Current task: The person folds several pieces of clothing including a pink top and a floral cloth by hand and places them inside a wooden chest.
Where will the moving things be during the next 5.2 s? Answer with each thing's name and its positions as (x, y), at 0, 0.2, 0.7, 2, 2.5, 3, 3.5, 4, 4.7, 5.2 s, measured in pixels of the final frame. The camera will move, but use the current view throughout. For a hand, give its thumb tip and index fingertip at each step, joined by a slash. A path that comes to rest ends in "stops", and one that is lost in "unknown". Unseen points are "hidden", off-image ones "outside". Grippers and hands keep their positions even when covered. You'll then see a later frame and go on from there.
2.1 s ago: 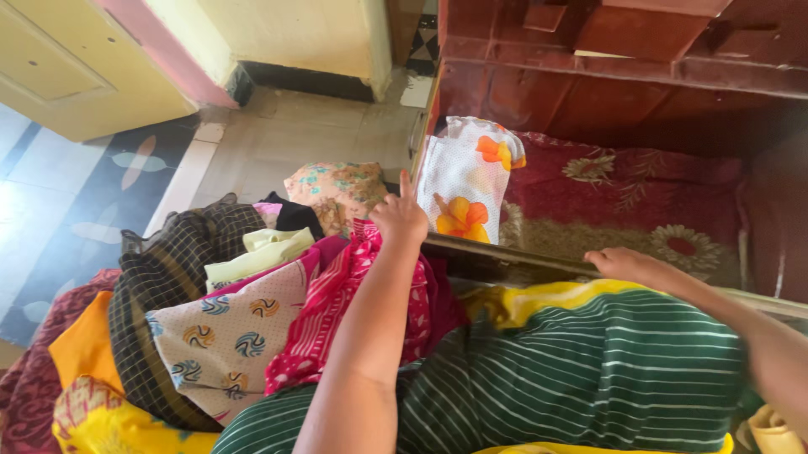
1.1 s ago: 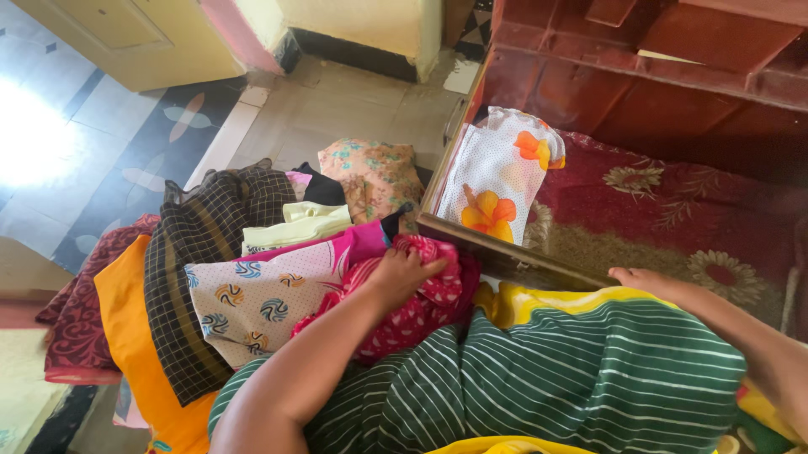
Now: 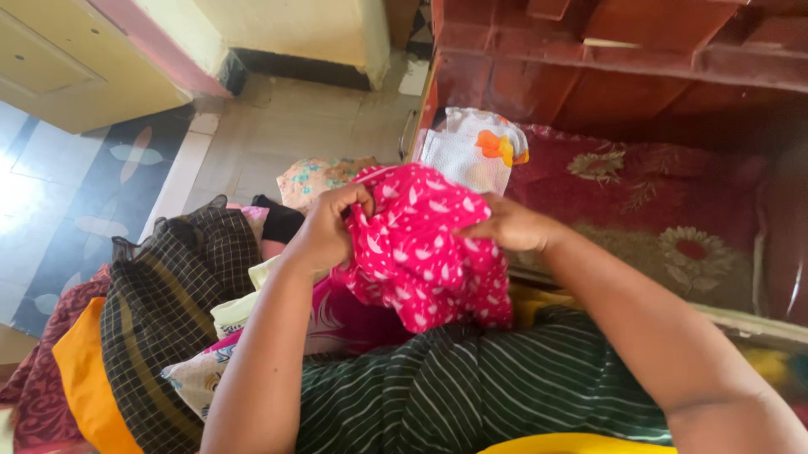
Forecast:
pink top with white umbrella print: (423, 246) (434, 233) (434, 276) (440, 236) (447, 227) (445, 234) (442, 239) (438, 240) (439, 239) (445, 231)
left hand: (368, 235)/(368, 219) (364, 211)/(373, 188) (440, 270)/(436, 212) (378, 203)/(355, 180) (478, 267)/(448, 197) (447, 236)/(441, 213) (417, 213)/(427, 209) (424, 211)/(433, 211) (402, 217)/(421, 191) (381, 237)/(384, 200)
right hand: (458, 238)/(444, 214) (468, 212)/(458, 192) (449, 265)/(434, 244) (500, 177)/(493, 163) (498, 175)/(495, 163) (478, 191)/(469, 180) (483, 202)/(476, 181) (457, 214)/(448, 201) (466, 214)/(475, 198) (504, 196)/(493, 165)

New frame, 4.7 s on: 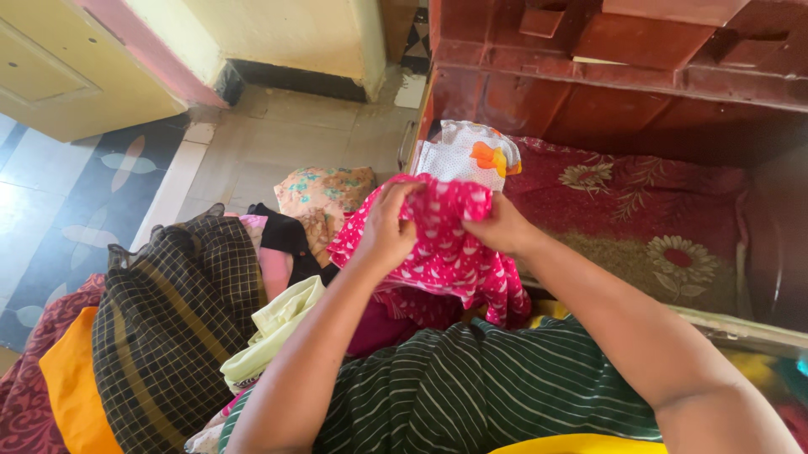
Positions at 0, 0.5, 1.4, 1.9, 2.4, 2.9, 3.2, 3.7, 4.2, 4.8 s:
pink top with white umbrella print: (439, 240) (448, 231) (451, 196) (360, 231) (420, 211) (432, 200) (426, 189) (424, 184) (431, 166) (434, 206)
left hand: (404, 218)/(422, 192) (384, 237)/(387, 201) (328, 198)/(338, 150) (187, 179)/(198, 139) (339, 182)/(344, 151) (364, 208)/(361, 208) (461, 268)/(431, 243) (448, 251)/(424, 237) (338, 236)/(333, 230) (453, 339)/(451, 322)
right hand: (466, 216)/(474, 200) (505, 197)/(496, 167) (530, 158)/(542, 138) (457, 259)/(446, 232) (485, 174)/(482, 161) (504, 183)/(501, 178) (496, 175)/(498, 173) (487, 169)/(486, 163) (523, 154)/(522, 143) (523, 170)/(519, 162)

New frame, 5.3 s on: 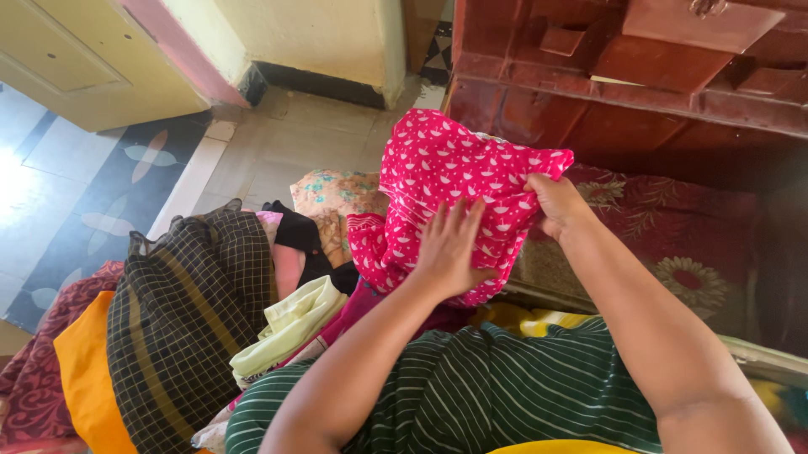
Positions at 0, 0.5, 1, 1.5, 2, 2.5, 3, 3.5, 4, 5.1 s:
pink top with white umbrella print: (448, 195) (452, 218) (437, 218) (458, 201) (452, 203) (442, 208) (445, 205) (446, 207) (441, 208) (468, 230)
left hand: (494, 279)/(482, 195) (458, 209)/(461, 187) (449, 188)/(458, 176) (433, 239)/(389, 204) (418, 237)/(408, 189) (421, 240)/(426, 215) (420, 237)/(427, 216) (422, 228)/(432, 214) (428, 197)/(435, 196) (470, 203)/(465, 188)
right hand: (525, 182)/(522, 179) (510, 181)/(504, 181) (470, 231)/(481, 178) (553, 163)/(547, 157) (526, 174)/(517, 177) (484, 217)/(478, 213) (434, 282)/(428, 270) (451, 291)/(411, 273) (451, 248)/(435, 228) (490, 192)/(472, 179)

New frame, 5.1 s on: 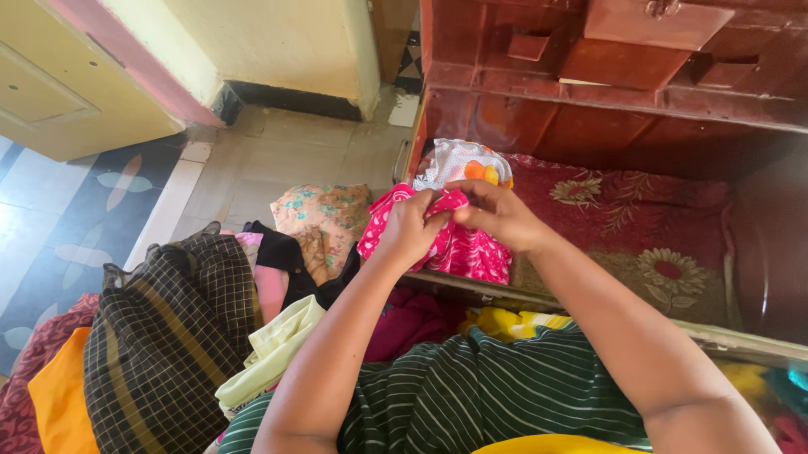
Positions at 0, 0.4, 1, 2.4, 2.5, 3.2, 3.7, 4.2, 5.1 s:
pink top with white umbrella print: (448, 240) (457, 220) (482, 198) (486, 207) (490, 207) (491, 207) (459, 230) (482, 230) (489, 145)
left hand: (448, 213)/(442, 198) (423, 229)/(416, 210) (387, 181)/(392, 151) (391, 197)/(381, 191) (404, 201)/(394, 187) (425, 217)/(433, 192) (412, 197)/(413, 194) (435, 237)/(427, 205) (408, 162)/(399, 131)
right hand: (466, 201)/(448, 188) (490, 178)/(482, 174) (578, 130)/(570, 133) (584, 124)/(577, 124) (587, 121)/(581, 122) (582, 132)/(575, 136) (490, 250)/(492, 198) (539, 200)/(538, 172) (569, 132)/(582, 121)

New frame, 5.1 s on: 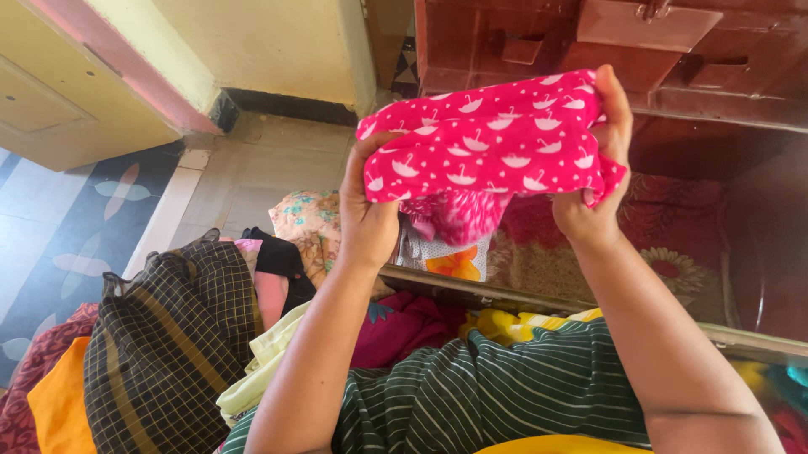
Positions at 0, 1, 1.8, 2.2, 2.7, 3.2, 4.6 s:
pink top with white umbrella print: (480, 151) (482, 170) (458, 347) (480, 357) (498, 350) (471, 263) (405, 244)
left hand: (401, 169)/(391, 139) (373, 170)/(359, 148) (305, 394)/(326, 364) outside (502, 335)/(521, 339) (469, 295)/(483, 300) (376, 214)/(405, 214)
right hand: (557, 138)/(570, 127) (523, 171)/(568, 163) (621, 400)/(593, 373) outside (669, 332)/(629, 320) (524, 150)/(514, 156) (505, 173)/(462, 180)

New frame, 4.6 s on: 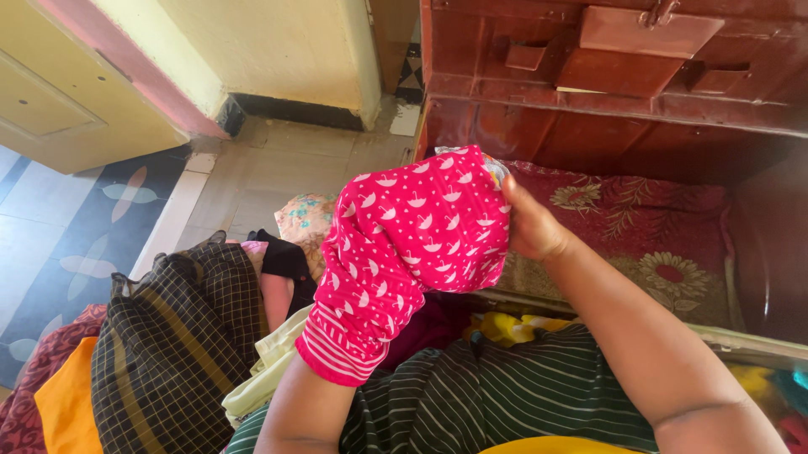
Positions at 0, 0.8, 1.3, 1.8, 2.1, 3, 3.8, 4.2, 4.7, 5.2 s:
pink top with white umbrella print: (410, 246) (466, 241) (506, 217) (468, 186) (430, 175) (469, 197) (423, 223) (428, 214) (422, 191) (438, 166)
left hand: (381, 215)/(410, 216) (420, 232)/(452, 245) (368, 184)/(413, 187) (353, 155)/(347, 146) (314, 149)/(303, 136) (383, 178)/(322, 130) (321, 199)/(309, 155) (329, 187)/(328, 152) (315, 179)/(314, 141) (308, 149)/(311, 151)
right hand: (512, 176)/(468, 182) (560, 146)/(533, 158) (641, 122)/(608, 128) (598, 129)/(590, 122) (547, 171)/(541, 135) (585, 135)/(613, 84) (554, 178)/(564, 121) (542, 177)/(539, 141) (596, 164)/(595, 145) (580, 154)/(581, 135)

